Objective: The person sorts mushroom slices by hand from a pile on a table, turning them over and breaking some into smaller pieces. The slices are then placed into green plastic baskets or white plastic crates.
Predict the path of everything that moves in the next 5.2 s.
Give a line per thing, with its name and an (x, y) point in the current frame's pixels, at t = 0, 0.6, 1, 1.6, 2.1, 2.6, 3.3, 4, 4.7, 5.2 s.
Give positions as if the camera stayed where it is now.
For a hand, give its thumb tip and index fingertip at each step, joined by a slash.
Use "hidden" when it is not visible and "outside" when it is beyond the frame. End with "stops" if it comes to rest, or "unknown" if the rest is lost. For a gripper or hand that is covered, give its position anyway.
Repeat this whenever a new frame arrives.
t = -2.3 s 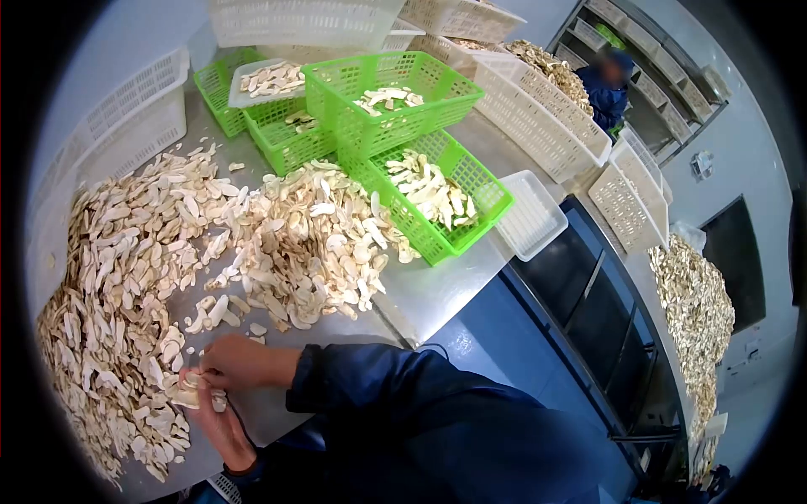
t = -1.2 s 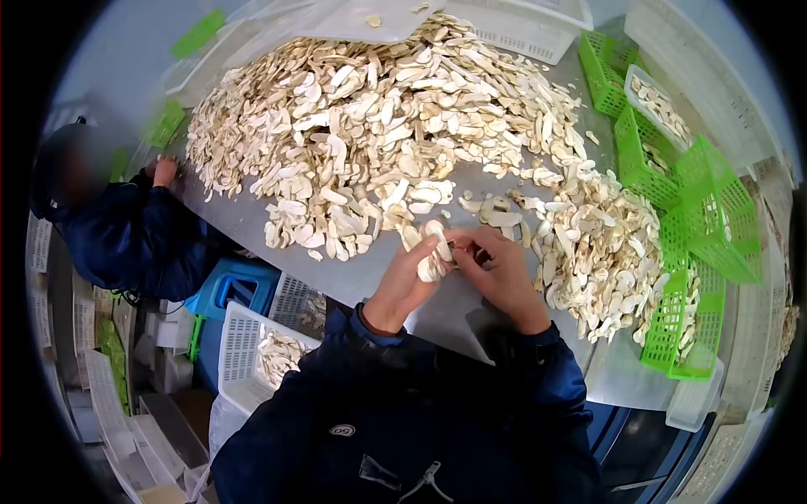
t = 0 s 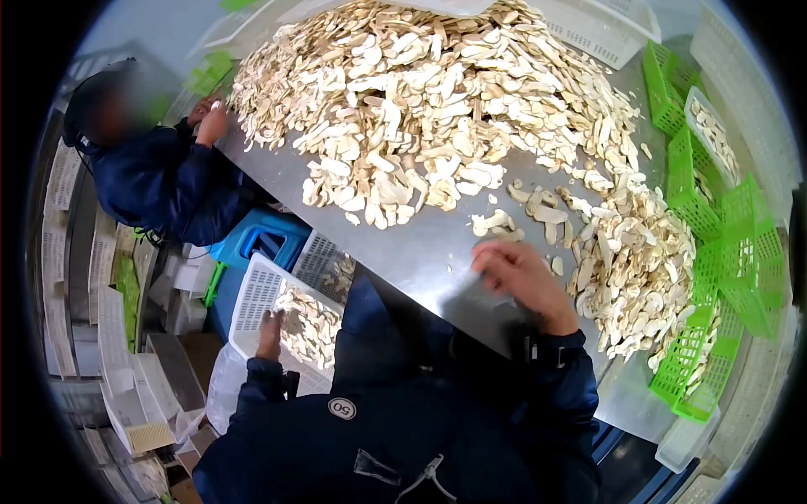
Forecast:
small mushroom piece: (480, 224) (501, 221) (507, 213) (490, 220) (475, 226) (475, 226) (475, 226) hidden hidden hidden
long white mushroom slice: hidden hidden hidden hidden (553, 213) (553, 213) (553, 213) (539, 209) (513, 243) (507, 244)
left hand: (277, 307)/(276, 303) (497, 229)/(499, 213) (497, 217)/(500, 205) (520, 228)/(532, 194) (348, 226)/(367, 192) unknown
right hand: (488, 254)/(478, 256) (550, 224)/(545, 219) (526, 221)/(506, 228) (572, 219)/(578, 201) (583, 216)/(585, 213) (590, 215)/(596, 200) (571, 216)/(571, 218) (557, 219)/(550, 225) (535, 229)/(532, 230) (530, 229)/(530, 229)

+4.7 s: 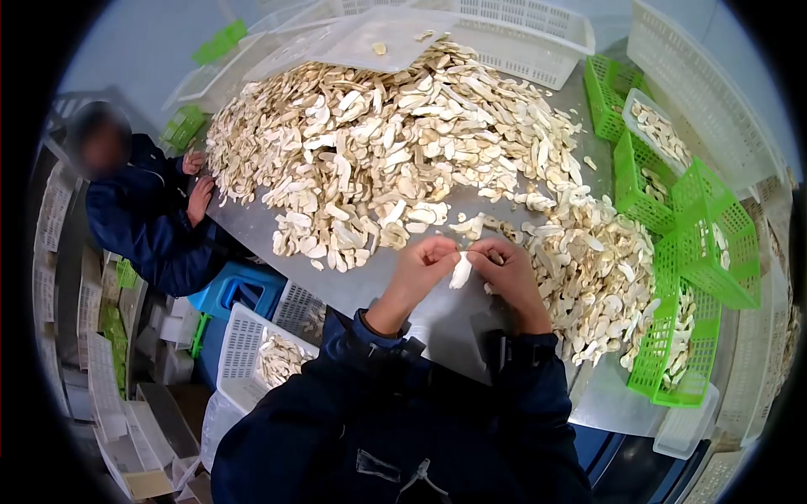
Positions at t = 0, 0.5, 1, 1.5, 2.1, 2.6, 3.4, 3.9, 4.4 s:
long white mushroom slice: (460, 271) (455, 273) (451, 274) (451, 278) (441, 268) hidden hidden hidden hidden
left hand: (457, 256)/(457, 249) (452, 260)/(451, 251) (450, 260)/(448, 250) (451, 262)/(449, 252) (440, 254)/(439, 247) (430, 246)/(430, 239) (439, 232)/(440, 214) (456, 245)/(458, 240) (442, 232)/(441, 218)
right hand: (474, 255)/(472, 257) (470, 257)/(471, 256) (469, 262)/(467, 256) (467, 264)/(470, 263) (475, 253)/(474, 252) (485, 243)/(479, 234) (476, 248)/(474, 242) (472, 250)/(473, 244) (475, 250)/(479, 238)

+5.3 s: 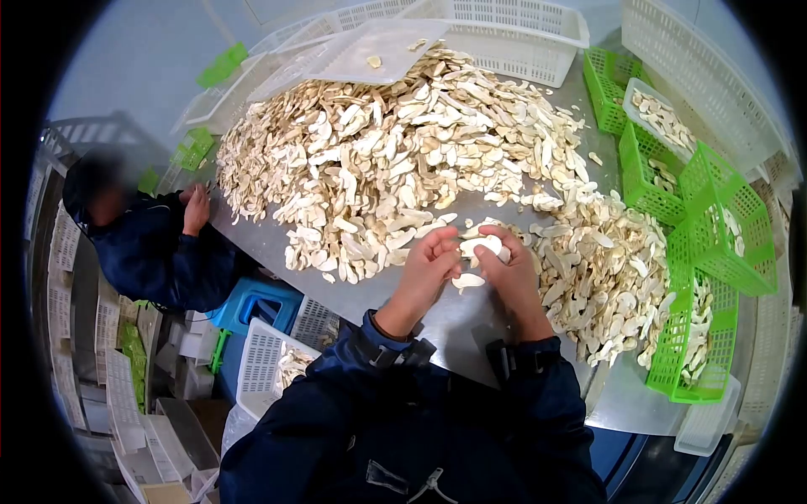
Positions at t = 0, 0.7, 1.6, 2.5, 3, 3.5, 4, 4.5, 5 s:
curved white mushroom slice: (483, 246) (476, 249) (475, 247) (480, 247) (496, 243) (481, 232) (467, 243) (450, 244) (441, 245)
short oval mushroom slice: (468, 281) (468, 281) (468, 281) (468, 281) (469, 276) (445, 243) (420, 255) (424, 277) (425, 275)
left hand: (458, 254)/(457, 233) (462, 261)/(461, 244) (461, 265)/(461, 242) (452, 265)/(455, 262) (466, 283)/(465, 264) (440, 253)/(446, 243) (404, 241)/(427, 237) (438, 262)/(444, 257) (442, 261)/(445, 262)
right hand: (477, 252)/(480, 236) (471, 256)/(474, 242) (470, 255)/(468, 245) (478, 251)/(473, 243) (517, 231)/(497, 230) (492, 248)/(492, 238) (480, 257)/(484, 245) (465, 258)/(461, 262) (456, 268)/(455, 268)

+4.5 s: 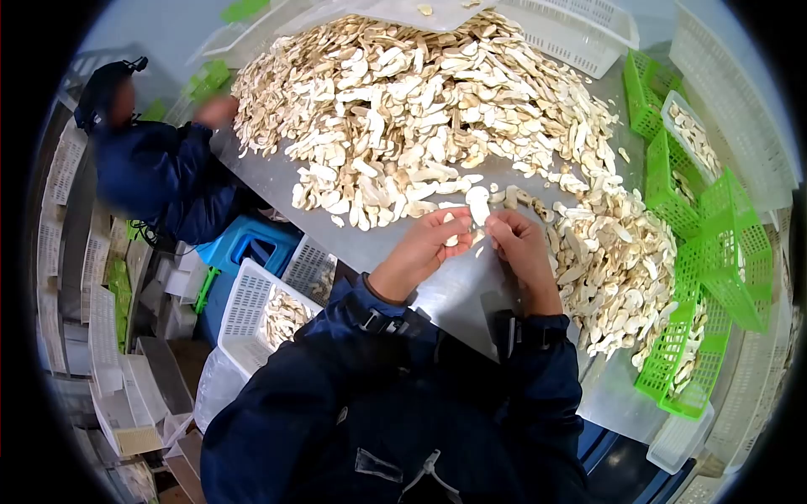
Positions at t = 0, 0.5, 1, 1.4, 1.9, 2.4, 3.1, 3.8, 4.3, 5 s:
curved white mushroom slice: (478, 204) (469, 203) (469, 197) (471, 201) (463, 196) (301, 32) hidden hidden hidden hidden
short oval mushroom slice: (450, 232) (452, 230) (454, 231) (456, 235) (441, 230) (272, 50) (233, 38) (408, 156) hidden hidden
left hand: (464, 220)/(469, 216) (468, 220)/(471, 222) (467, 216)/(470, 219) (469, 217)/(471, 218) (460, 216)/(461, 221) (298, 59)/(299, 60) (247, 32)/(250, 36) (402, 121)/(418, 125) (422, 182)/(428, 177) (440, 178)/(446, 172)
right hand: (491, 221)/(485, 225) (481, 230)/(479, 230) (488, 223)/(485, 225) (482, 229)/(479, 230) (500, 218)/(495, 211) (495, 220)/(490, 216) (497, 220)/(492, 218) (510, 205)/(492, 203) (499, 220)/(493, 207) (509, 214)/(502, 206)

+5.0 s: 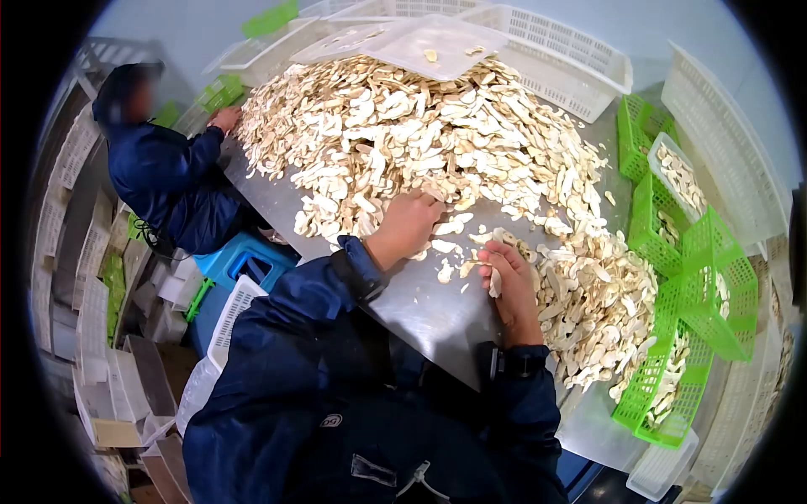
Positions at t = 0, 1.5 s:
left hand: (433, 218)/(438, 213) (467, 239)/(473, 226)

